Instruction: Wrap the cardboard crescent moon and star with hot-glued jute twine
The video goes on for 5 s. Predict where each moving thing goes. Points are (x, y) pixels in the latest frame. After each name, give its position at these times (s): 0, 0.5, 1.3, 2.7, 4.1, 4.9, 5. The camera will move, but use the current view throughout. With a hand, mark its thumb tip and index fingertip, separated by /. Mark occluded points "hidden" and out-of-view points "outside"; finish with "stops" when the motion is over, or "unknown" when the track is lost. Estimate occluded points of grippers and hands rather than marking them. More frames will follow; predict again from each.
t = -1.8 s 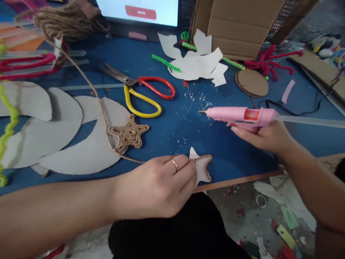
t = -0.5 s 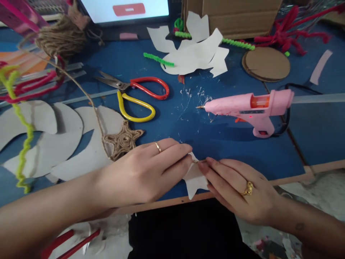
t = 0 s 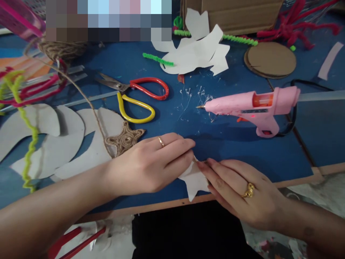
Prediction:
jute twine strand: (101, 130) (103, 129) (103, 131) (91, 136) (77, 138) stops
right hand: (212, 185)/(202, 169) (210, 185)/(200, 168) (211, 185)/(201, 168) (211, 184)/(202, 166) (213, 182)/(194, 162) (212, 183)/(189, 163) (212, 182)/(190, 161)

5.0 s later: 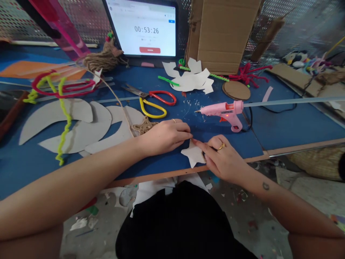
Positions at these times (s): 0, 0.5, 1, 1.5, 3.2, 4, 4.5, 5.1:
pink hot glue gun: (226, 112) (226, 112) (226, 112) (226, 112) (228, 135) (230, 139) (231, 139) (231, 143)
left hand: (188, 138)/(192, 139) (187, 139)/(191, 141) (188, 139)/(191, 140) (189, 140)/(190, 141) (179, 131)/(181, 135) stops
right hand: (205, 155)/(192, 139) (204, 154)/(192, 140) (207, 154)/(194, 139) (207, 154)/(195, 141) (224, 145)/(217, 145) (225, 147)/(228, 147) (226, 147)/(227, 146) (225, 150)/(228, 152)

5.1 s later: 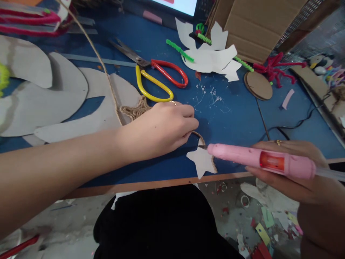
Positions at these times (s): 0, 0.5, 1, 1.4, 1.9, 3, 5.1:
pink hot glue gun: (263, 160) (261, 156) (262, 155) (260, 151) (261, 152) (261, 151) hidden
right hand: (250, 165)/(255, 169) (249, 161)/(265, 170) (249, 161)/(267, 169) (249, 158)/(267, 165) stops

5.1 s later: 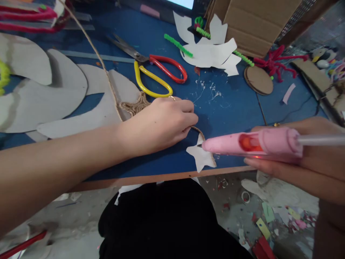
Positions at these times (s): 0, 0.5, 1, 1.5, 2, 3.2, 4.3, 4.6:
pink hot glue gun: hidden (275, 141) (271, 119) (269, 110) stops
jute twine strand: (112, 89) (108, 87) (109, 82) (115, 85) (127, 94) (137, 100) (140, 97) (142, 100)
left hand: (188, 123)/(189, 126) (188, 124)/(190, 127) (189, 125)/(192, 126) (182, 128)/(180, 131) (193, 144)/(196, 139) (198, 153)/(196, 148) (196, 143)/(195, 141) (202, 147)/(200, 142)

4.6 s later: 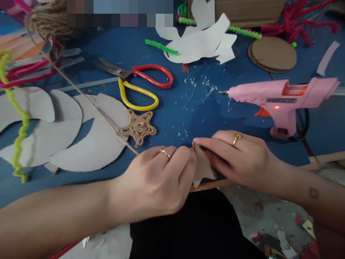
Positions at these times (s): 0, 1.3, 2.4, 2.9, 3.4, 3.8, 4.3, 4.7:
jute twine strand: (112, 126) (109, 124) (104, 119) (100, 121) stops
left hand: (190, 164)/(191, 154) (191, 176)/(195, 161) (189, 173)/(188, 165) (188, 172)/(188, 167) (185, 170)/(189, 166) (185, 170)/(189, 162) (187, 177)/(187, 166) (186, 175)/(187, 168)
right hand: (207, 152)/(200, 146) (208, 155)/(195, 143) (201, 168)/(195, 149) (213, 154)/(194, 144) (212, 154)/(194, 143) (209, 155)/(196, 152) (212, 156)/(194, 146) (213, 157)/(195, 145)

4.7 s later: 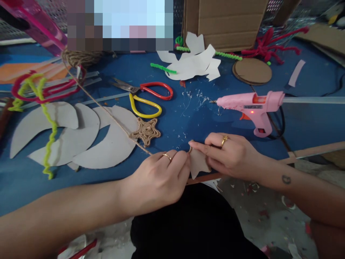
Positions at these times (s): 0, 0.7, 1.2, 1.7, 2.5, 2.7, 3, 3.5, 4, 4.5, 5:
white cardboard star: (197, 160) (197, 161) (198, 160) (196, 161) (197, 161) (194, 161) (200, 151) (198, 163) (195, 169) (196, 168) (195, 162)
jute twine strand: (121, 125) (118, 128) (114, 125) (107, 123) (105, 125) (105, 126) (99, 128) (104, 125) (105, 126) (108, 123) (106, 123)
left hand: (184, 165)/(186, 162) (181, 165)/(186, 162) (182, 165)/(186, 163) (191, 173)/(187, 149) (186, 178)/(186, 146) (184, 182)/(186, 145) (186, 187)/(186, 142) (180, 156)/(178, 148) (176, 155)/(176, 155) (173, 153)/(173, 155) (177, 150)/(177, 154)
right hand: (206, 153)/(191, 143) (207, 151)/(191, 143) (214, 143)/(198, 138) (209, 150)/(214, 149) (205, 151)/(207, 155) (203, 151)/(207, 158) (210, 143)/(218, 150) (207, 160)/(220, 171) (210, 182)/(203, 162) (208, 176)/(196, 160) (205, 170)/(196, 153)

